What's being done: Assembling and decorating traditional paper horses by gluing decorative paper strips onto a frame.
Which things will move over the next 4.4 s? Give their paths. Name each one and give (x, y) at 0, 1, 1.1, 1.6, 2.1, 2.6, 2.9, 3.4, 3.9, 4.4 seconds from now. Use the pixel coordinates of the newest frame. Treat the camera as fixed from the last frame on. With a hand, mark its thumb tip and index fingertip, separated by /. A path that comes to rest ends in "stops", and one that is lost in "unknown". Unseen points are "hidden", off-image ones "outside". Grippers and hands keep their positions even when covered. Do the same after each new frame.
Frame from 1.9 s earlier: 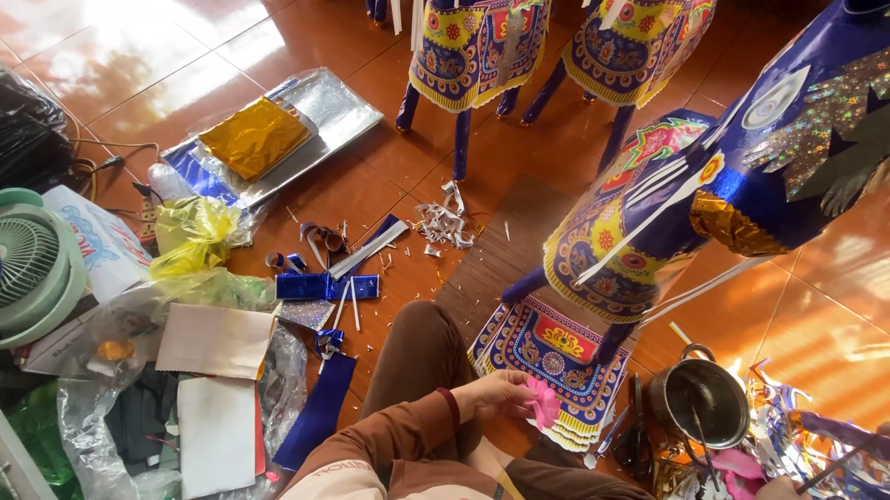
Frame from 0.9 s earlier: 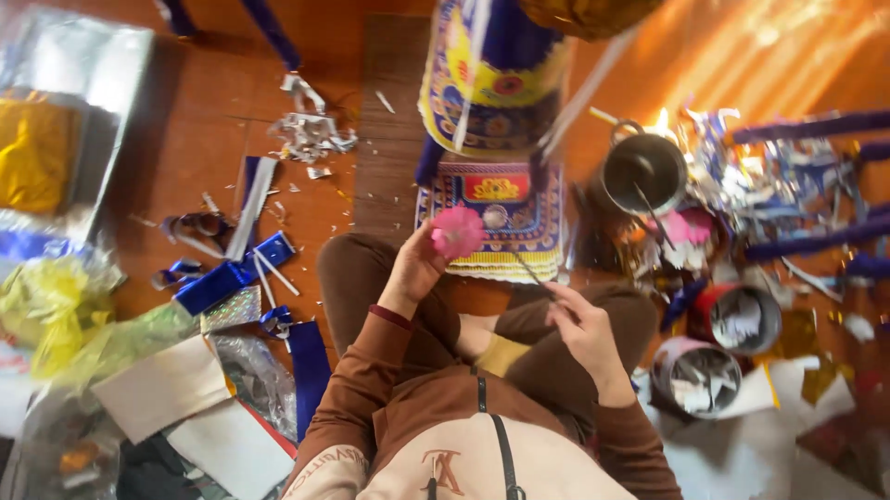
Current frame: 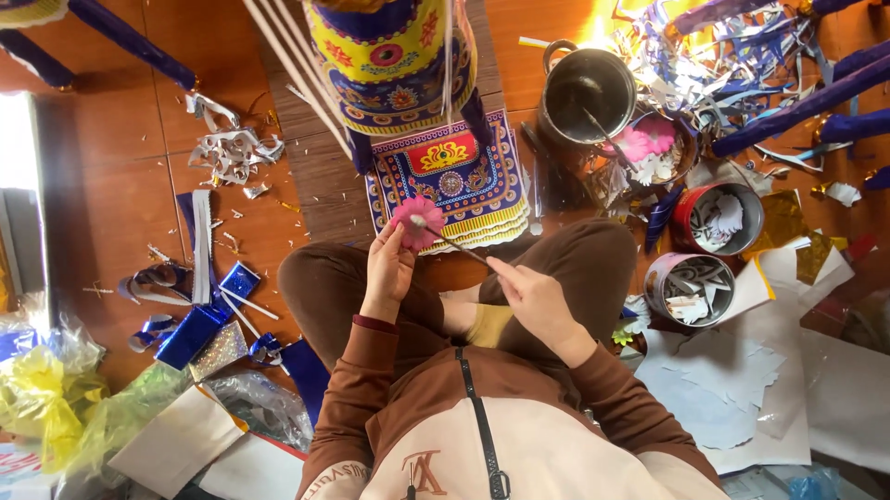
pink paper flower: (417, 222) (422, 218) (425, 219) (458, 229) (460, 230) (469, 232) (467, 232) (473, 236) (444, 228) (441, 218)
small yellow-green paper flower: (624, 335) (624, 335) (624, 335) (624, 335) (624, 335) (615, 346) (631, 350) (636, 284) (498, 218) (434, 233)
thin dark glue stick: (463, 249) (614, 126) (622, 132) (611, 158) (611, 158) (611, 158) (611, 158) hidden hidden hidden
left hand: (398, 227)/(400, 214) (402, 221)/(408, 207) (405, 220)/(411, 206) (442, 226)/(449, 217) (444, 223)/(448, 216) (453, 225)/(456, 220) (450, 225)/(453, 220) (457, 229)/(461, 222) (420, 227)/(425, 216) (422, 224)/(427, 212)
right hand: (501, 278)/(486, 259) (622, 159)/(623, 153) (626, 157)/(629, 149) (702, 310)/(698, 310) (632, 356)/(633, 356) (617, 347)/(619, 349) (632, 358)/(636, 353) (633, 295)/(645, 267) (496, 227)/(502, 196) (435, 233)/(439, 233)

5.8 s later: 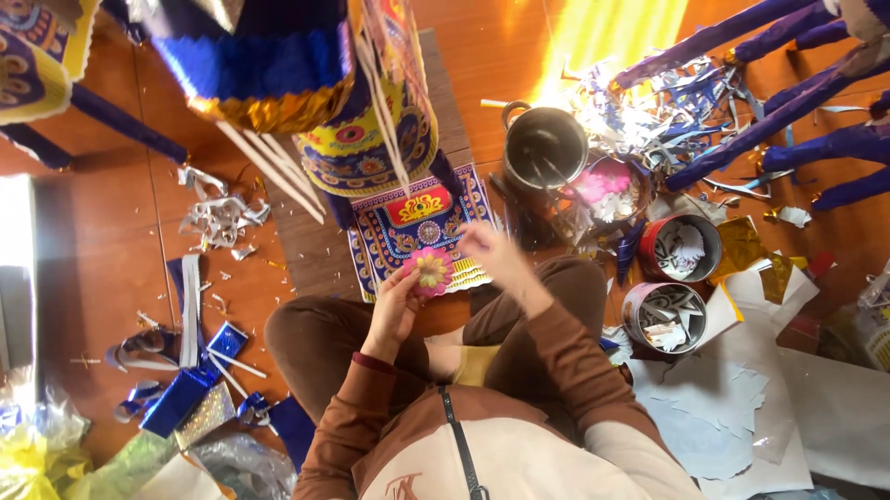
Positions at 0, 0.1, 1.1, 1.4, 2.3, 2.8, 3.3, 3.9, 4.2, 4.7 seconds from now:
pink paper flower: (430, 272) (427, 267) (389, 254) (389, 256) (399, 261) (433, 264) (447, 264) stops
small yellow-green paper flower: (431, 271) (427, 267) (392, 254) (391, 257) (398, 264) (431, 264) (444, 265) stops
thin dark glue stick: hidden hidden (450, 277) (447, 281) (557, 164) (584, 190) stops
left hand: (415, 273)/(418, 261) (412, 269)/(415, 260) (377, 267)/(379, 257) (381, 267)/(381, 257) (396, 269)/(392, 254) (423, 268)/(428, 262) (435, 268)/(440, 266) stops
right hand: (462, 246)/(458, 245) (525, 199)/(529, 194) (508, 304)/(490, 290) (498, 305)/(479, 294) (573, 206)/(565, 199) (658, 281)/(654, 282) (697, 321)/(692, 321) (686, 328)/(686, 309) (676, 335)/(674, 314) (703, 332)/(700, 324)

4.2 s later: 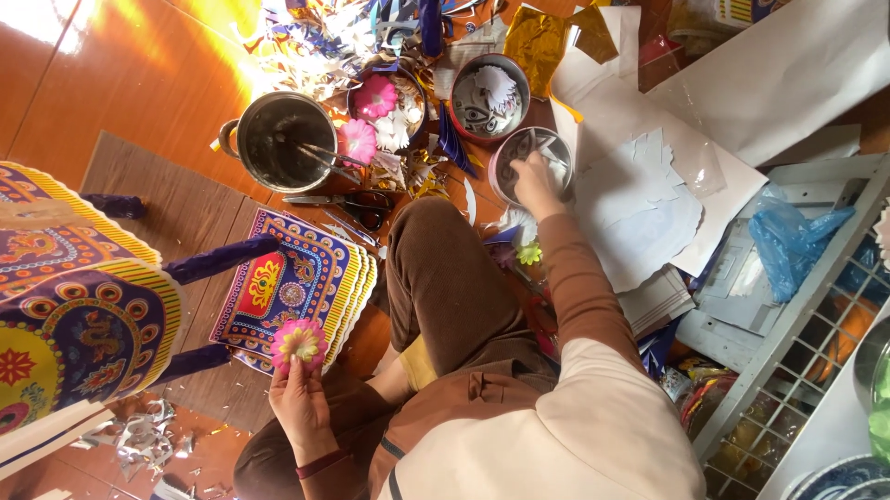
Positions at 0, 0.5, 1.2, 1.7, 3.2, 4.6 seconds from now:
pink paper flower: (299, 344) (299, 343) (302, 344) (300, 345) (304, 344) (452, 271)
small yellow-green paper flower: (300, 344) (299, 343) (302, 344) (300, 345) (304, 344) (452, 271)
left hand: (290, 360)/(295, 356) (292, 358)/(296, 352) (293, 359)/(296, 353) (291, 359)/(296, 355) (296, 357)/(299, 349) (444, 265)/(444, 272)
right hand: (525, 179)/(509, 164) (536, 159)/(529, 153) (520, 155)/(516, 151) (535, 161)/(528, 150) (510, 147)/(506, 142) (470, 110)/(480, 109)

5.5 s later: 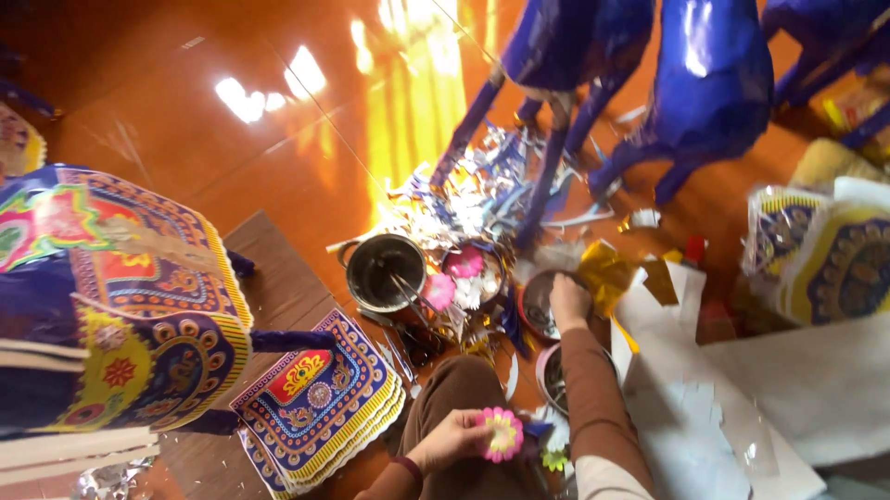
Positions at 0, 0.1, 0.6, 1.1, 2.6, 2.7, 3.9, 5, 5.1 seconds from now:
pink paper flower: (498, 433) (499, 434) (459, 418) (283, 448) (275, 452) (264, 451) (307, 450) (323, 449) (316, 455)
small yellow-green paper flower: (499, 435) (499, 436) (461, 418) (285, 449) hidden hidden hidden hidden hidden
left hand: (490, 429)/(497, 429) (490, 430)/(500, 429) (450, 419)/(465, 411) (268, 467)/(275, 446) (268, 489)/(263, 475) (271, 492)/(265, 478) (300, 454)/(309, 438) (303, 464)/(315, 449) (296, 469)/(308, 457)
right hand: (559, 284)/(559, 285) (560, 286)/(561, 285) (523, 316)/(526, 311) (322, 401)/(321, 385) (293, 454)/(300, 438) (297, 455)/(304, 436) (297, 493)/(278, 489) (425, 292)/(427, 290) (423, 290)/(425, 289)

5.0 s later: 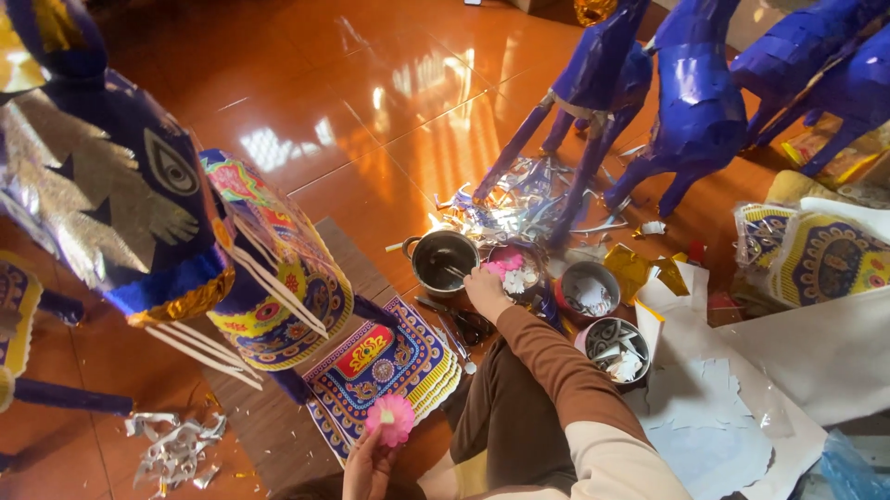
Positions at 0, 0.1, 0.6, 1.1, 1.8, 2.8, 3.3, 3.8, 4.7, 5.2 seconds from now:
pink paper flower: (389, 418) (385, 421) (381, 417) (352, 402) (336, 383) (341, 378) (349, 367) (361, 369) (342, 377) (304, 359)
small yellow-green paper flower: hidden hidden hidden hidden hidden hidden hidden hidden (343, 380) (311, 367)
thin dark glue stick: (458, 272) (457, 272) (438, 296) (435, 317) (392, 395) (390, 387) (428, 337) (444, 279) hidden hidden
small silver foil disc: hidden hidden hidden hidden hidden hidden hidden hidden (344, 379) (313, 368)
left hand: (374, 430)/(381, 419) (369, 432)/(377, 424) (365, 427)/(369, 420) (336, 414)/(338, 398) (338, 404)/(328, 388) (339, 399)/(330, 384) (344, 390)/(337, 373) (348, 384)/(347, 362) (356, 398)/(332, 363) (315, 383)/(310, 380)
right hand: (474, 280)/(475, 279) (473, 277)/(474, 277) (454, 322)/(453, 314) (455, 317)/(445, 317) (443, 397)/(422, 396) (441, 389)/(420, 384) (460, 341)/(443, 333) (451, 290)/(445, 275) (344, 377)/(356, 375) (318, 382)/(314, 350)

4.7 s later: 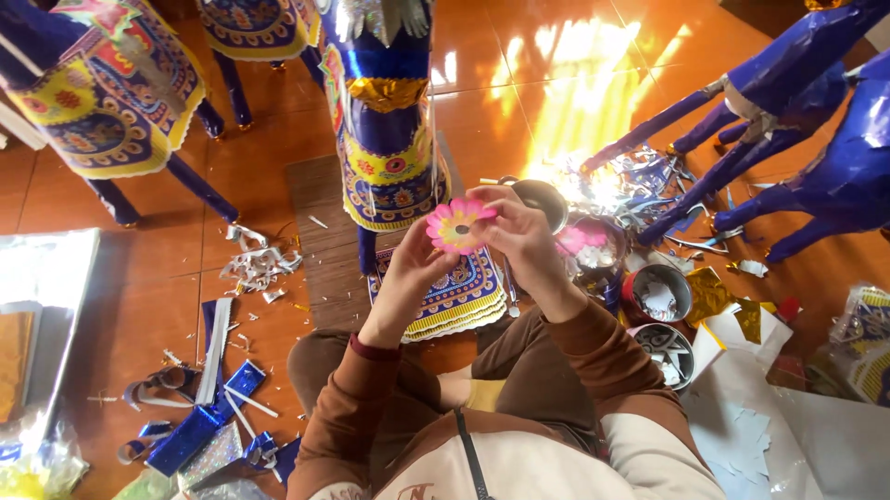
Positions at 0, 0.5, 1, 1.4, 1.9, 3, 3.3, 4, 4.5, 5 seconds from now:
pink paper flower: (460, 226) (455, 185) (426, 89) outside outside outside outside outside outside outside
small yellow-green paper flower: (460, 229) (456, 195) (426, 97) outside outside outside outside outside outside outside
small silver foil disc: (462, 229) (458, 196) hidden hidden hidden hidden hidden outside outside outside
left hand: (462, 251)/(450, 216) (455, 208)/(451, 205) (403, 120)/(393, 108) outside outside outside outside outside outside outside
right hand: (470, 223)/(476, 228) (457, 209)/(463, 184) (432, 35)/(449, 22) outside outside outside outside outside outside outside

